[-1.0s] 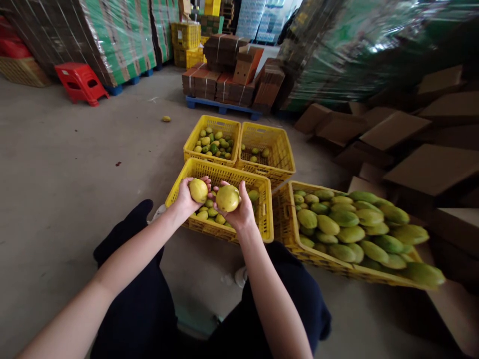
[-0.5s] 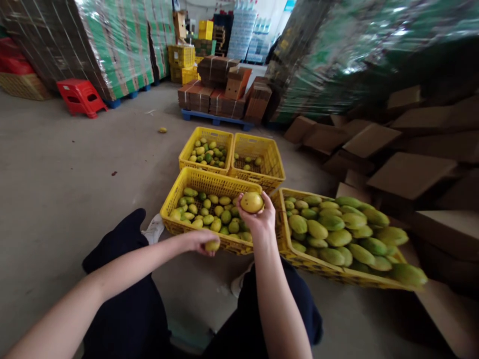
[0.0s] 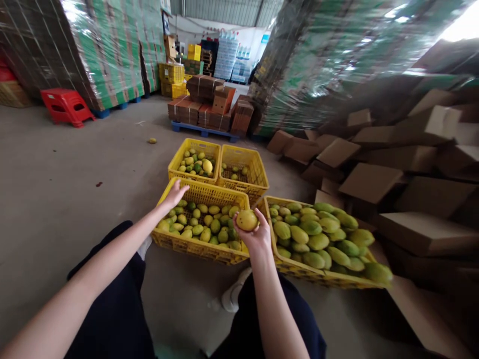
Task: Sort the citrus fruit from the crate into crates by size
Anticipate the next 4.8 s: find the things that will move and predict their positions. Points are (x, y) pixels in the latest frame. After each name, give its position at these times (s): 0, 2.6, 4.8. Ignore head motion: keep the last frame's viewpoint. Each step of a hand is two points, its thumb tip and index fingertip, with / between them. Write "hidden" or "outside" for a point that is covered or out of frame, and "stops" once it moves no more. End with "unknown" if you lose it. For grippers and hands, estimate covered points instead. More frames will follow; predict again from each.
large oblong yellow citrus fruit: hidden (179, 220) (229, 204)
left hand: (193, 188)/(193, 189) (179, 227)/(183, 218) (204, 196)/(203, 200)
right hand: (252, 209)/(250, 210) (230, 208)/(230, 205) (230, 197)/(231, 196)

